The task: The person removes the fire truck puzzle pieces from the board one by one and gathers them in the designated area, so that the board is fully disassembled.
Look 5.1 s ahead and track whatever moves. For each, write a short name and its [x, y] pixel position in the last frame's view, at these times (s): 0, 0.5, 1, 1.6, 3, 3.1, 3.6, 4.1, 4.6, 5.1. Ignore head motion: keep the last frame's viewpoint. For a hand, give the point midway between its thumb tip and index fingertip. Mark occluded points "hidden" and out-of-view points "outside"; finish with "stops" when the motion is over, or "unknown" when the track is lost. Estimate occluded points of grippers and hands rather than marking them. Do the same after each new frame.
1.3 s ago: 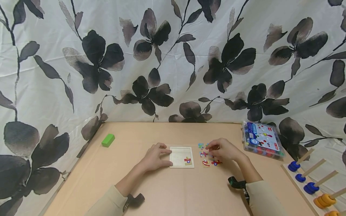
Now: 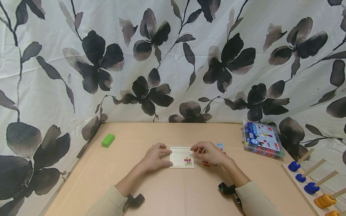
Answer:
colorful wooden fire truck puzzle piece: [188, 161] [188, 161] [188, 161] [188, 162] [188, 162] [188, 161] [191, 159] [196, 156] [200, 155] [206, 154]
right hand: [192, 154] [188, 158] [186, 162] [185, 164] [186, 161] [186, 161] [190, 157] [195, 154] [199, 153] [206, 151]

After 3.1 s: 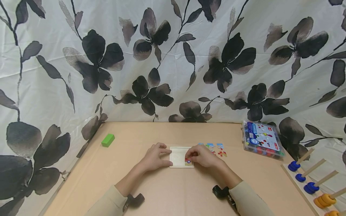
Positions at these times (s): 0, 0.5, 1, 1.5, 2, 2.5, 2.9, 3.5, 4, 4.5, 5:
colorful wooden fire truck puzzle piece: [188, 161] [191, 159] [196, 156] [200, 155] [206, 154] [212, 154] [216, 155] [223, 159] [226, 161] stops
right hand: [186, 161] [190, 157] [195, 153] [199, 153] [206, 151] [212, 152] [216, 152] [222, 156] [224, 158] stops

